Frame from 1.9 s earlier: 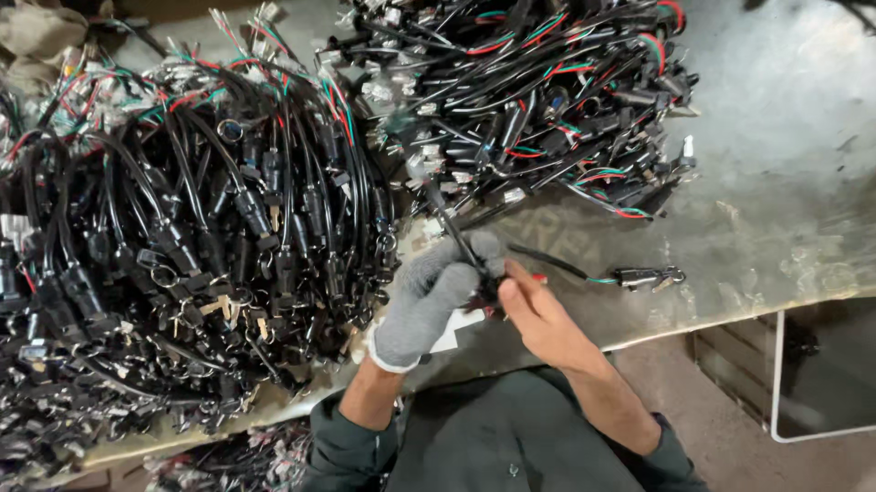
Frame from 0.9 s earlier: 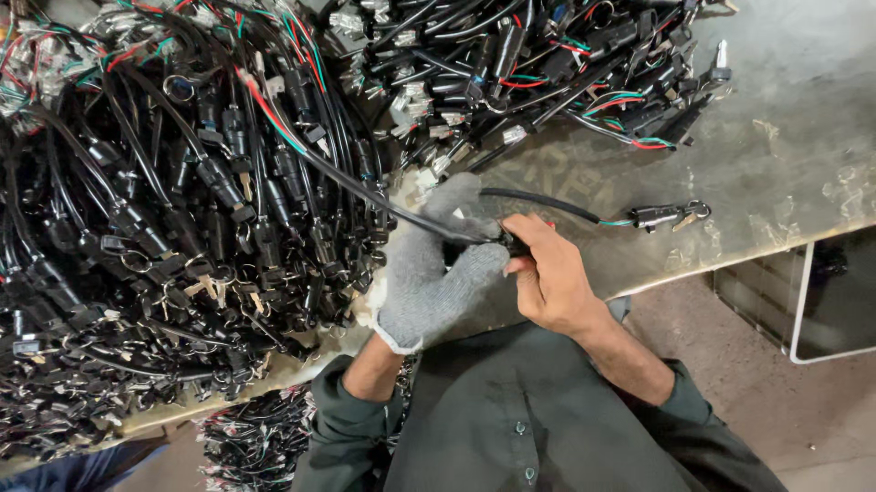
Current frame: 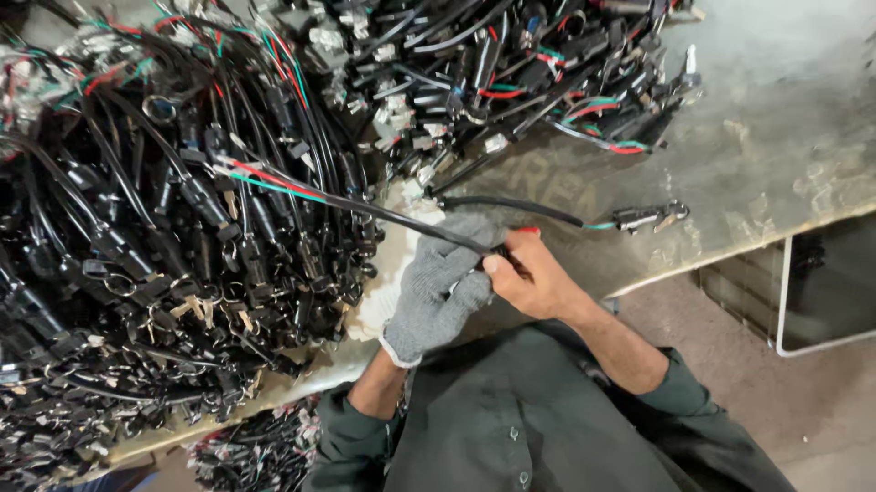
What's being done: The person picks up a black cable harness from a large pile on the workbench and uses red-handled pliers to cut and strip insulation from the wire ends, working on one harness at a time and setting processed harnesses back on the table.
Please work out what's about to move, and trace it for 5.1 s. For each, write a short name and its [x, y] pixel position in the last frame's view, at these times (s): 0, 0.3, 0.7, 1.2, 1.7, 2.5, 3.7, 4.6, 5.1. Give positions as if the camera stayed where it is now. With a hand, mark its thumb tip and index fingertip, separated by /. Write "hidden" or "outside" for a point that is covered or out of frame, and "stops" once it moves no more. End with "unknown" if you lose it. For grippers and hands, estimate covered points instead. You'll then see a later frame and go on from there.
black cable harness with key switch: [418, 227] [405, 276] [442, 187] [476, 198] [500, 220] [493, 220] [525, 262] [281, 213] hidden
black cable harness with key switch: [558, 215] [558, 215] [558, 215] [558, 215] [558, 215] [558, 215] [558, 215] [569, 217] [748, 290]
red-handled pliers: [520, 236] [520, 236] [519, 231] [518, 225] [497, 262] [510, 265] [519, 280] [479, 245] [503, 236]
left hand: [487, 284]/[487, 261] [496, 311]/[502, 295] [479, 251]/[485, 218] [457, 282]/[470, 249] [441, 286]/[443, 258] [489, 293]/[453, 236] [490, 314]/[489, 245] [344, 264]/[294, 218] [555, 288]/[548, 237]
right hand: [488, 269]/[483, 266] [508, 301]/[477, 270] [488, 259]/[500, 223] [509, 257]/[506, 224] [493, 260]/[494, 237] [503, 273]/[512, 249] [488, 274]/[495, 252] [481, 219]/[488, 192] [756, 262]/[696, 268]

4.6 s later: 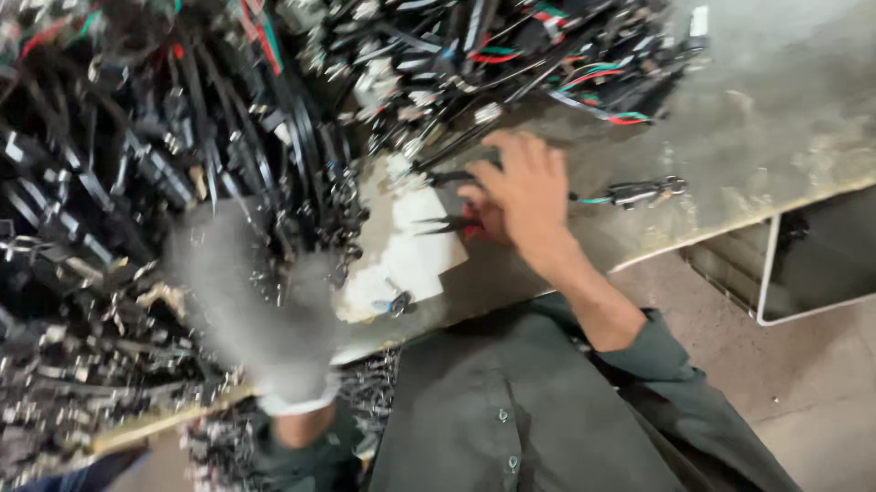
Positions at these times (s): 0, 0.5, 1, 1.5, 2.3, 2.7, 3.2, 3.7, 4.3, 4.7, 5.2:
black cable harness with key switch: [568, 194] [809, 290] [490, 376] hidden [598, 226] hidden [441, 260] [416, 219] [387, 242] [403, 316] [447, 148]
red-handled pliers: [469, 223] [496, 217] [496, 217] [496, 217] [496, 217] [496, 217] [496, 217] [496, 217] [496, 217] [496, 217] [503, 206]
left hand: [326, 246]/[268, 197] [548, 267]/[543, 215] [511, 262]/[533, 251] [435, 262]/[448, 241] [492, 248]/[510, 257] [462, 254]/[483, 266] [485, 260]/[467, 219] [476, 253]/[464, 191] [491, 270]/[489, 227] [488, 306]/[493, 284] [468, 223]/[469, 188]
right hand: [471, 195]/[478, 167] [772, 244]/[707, 249] [474, 356]/[462, 348] [472, 271]/[491, 255] [765, 57]/[674, 97] [604, 122]/[551, 126] [501, 236]/[495, 200] [494, 248]/[492, 211] [496, 251]/[478, 245] [502, 293]/[472, 284] [498, 237]/[495, 198]

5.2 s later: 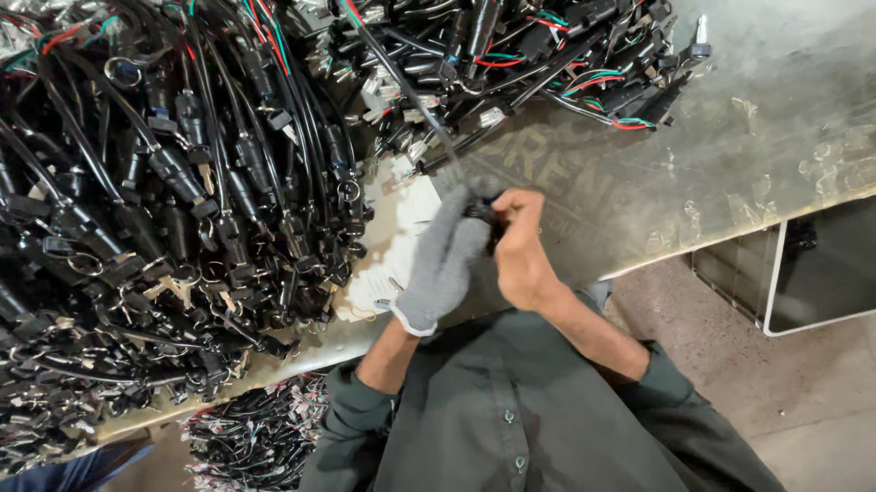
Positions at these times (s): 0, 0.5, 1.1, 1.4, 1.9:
black cable harness with key switch: [445, 148] [460, 173] [501, 191] [486, 191] [507, 195]
red-handled pliers: [502, 208] [509, 198] [500, 242] [493, 242] [513, 253]
left hand: [470, 224]/[471, 190] [451, 252]/[461, 226] [446, 286]/[436, 242] [476, 284]/[443, 219] [470, 274]/[454, 221]
right hand: [500, 239]/[498, 201] [516, 223]/[510, 203] [494, 245]/[503, 224] [493, 260]/[493, 232] [502, 259]/[522, 244]

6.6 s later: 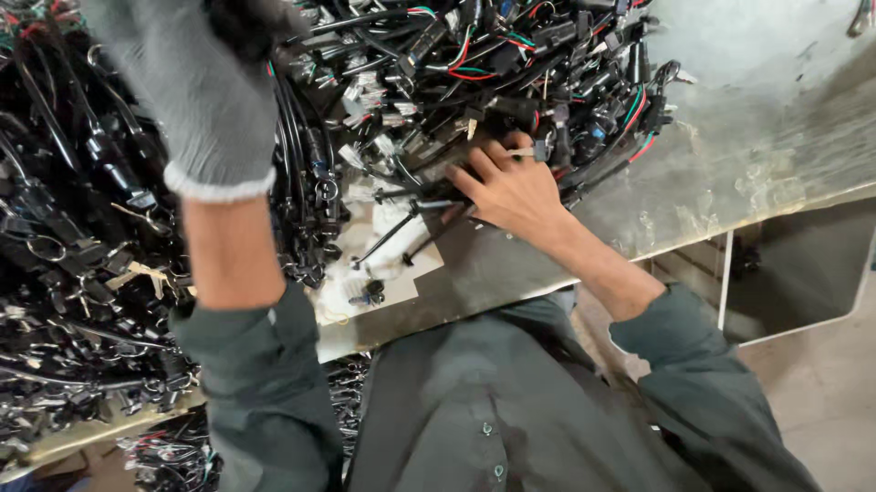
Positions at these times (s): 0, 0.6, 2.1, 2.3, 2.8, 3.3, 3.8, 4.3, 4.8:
black cable harness with key switch: [500, 164] [487, 206] [493, 312] [549, 299] [364, 210] [359, 243] [361, 213] [370, 212] [372, 277]
left hand: outside [460, 234]/[470, 216] [484, 327]/[487, 291] [506, 330]/[508, 295] [418, 258]/[427, 240] [437, 257]/[402, 193] [451, 266]/[427, 200] [454, 282]/[464, 234] [439, 322]/[445, 307]
right hand: [450, 210]/[456, 166] [528, 213]/[487, 251] [546, 312]/[489, 319] [692, 228]/[615, 303] [452, 234]/[432, 216] [479, 249]/[464, 221] [470, 255]/[460, 222] [462, 265]/[448, 262] [445, 325]/[435, 329]

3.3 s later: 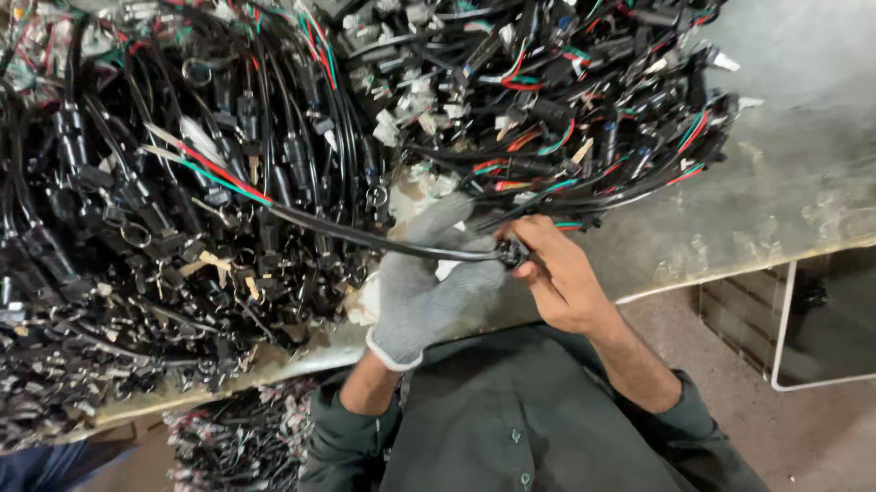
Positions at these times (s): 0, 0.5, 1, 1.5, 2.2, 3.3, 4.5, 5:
black cable harness with key switch: [404, 247] [407, 219] [416, 219] [412, 281] [442, 214] [488, 198] [504, 214] [521, 230]
red-handled pliers: [495, 178] [495, 178] [495, 178] [495, 178] [495, 178] [508, 173] [512, 257] [523, 263]
left hand: [479, 266]/[448, 202] [491, 276]/[472, 210] [492, 292]/[506, 246] [476, 330]/[482, 317] [456, 286]/[462, 271] [478, 266]/[487, 246] [466, 283]/[492, 271] [470, 301]/[457, 248]
right hand: [519, 261]/[507, 232] [511, 266]/[502, 233] [501, 276]/[487, 272] [479, 334]/[469, 338] [510, 231]/[524, 149] [527, 184]/[534, 180] [517, 273]/[514, 246] [526, 266]/[513, 241]

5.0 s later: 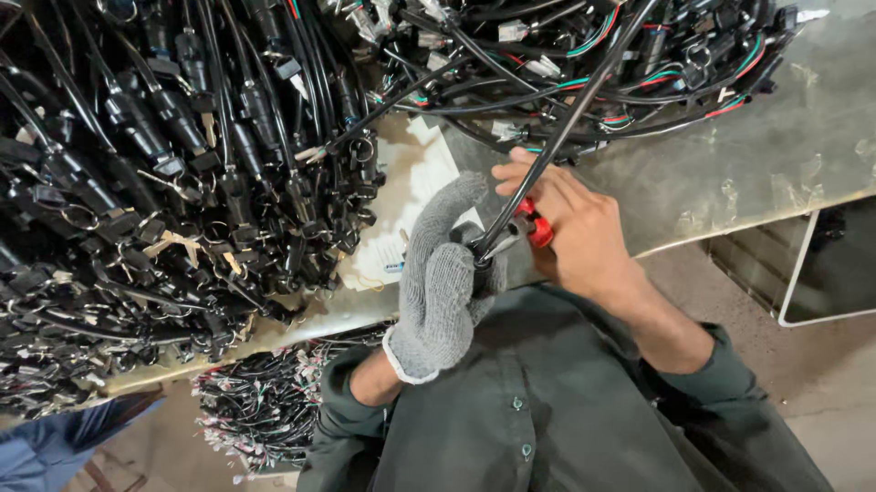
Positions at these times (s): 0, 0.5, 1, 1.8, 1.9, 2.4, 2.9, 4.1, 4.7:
black cable harness with key switch: [527, 184] [518, 171] [520, 170] [557, 196] [558, 191] [316, 165] hidden hidden hidden
black cable harness with key switch: hidden hidden hidden hidden hidden hidden [554, 45] [441, 288] [514, 325]
red-handled pliers: [530, 224] [527, 219] [537, 234] [539, 239] [536, 237] [498, 204] stops
left hand: [472, 265]/[455, 207] [493, 276]/[467, 191] [490, 246]/[467, 193] [507, 291]/[513, 218] [504, 275]/[502, 200] [354, 237]/[310, 181] [488, 238]/[468, 178] [322, 268]/[385, 239] [498, 346]/[507, 302]
right hand: [533, 223]/[518, 197] [518, 231]/[528, 201] [512, 234]/[547, 222] [509, 247]/[510, 219] [509, 255]/[516, 227] [474, 250]/[499, 182] [623, 40]/[636, 37] [448, 293]/[475, 287] [525, 334]/[496, 329]

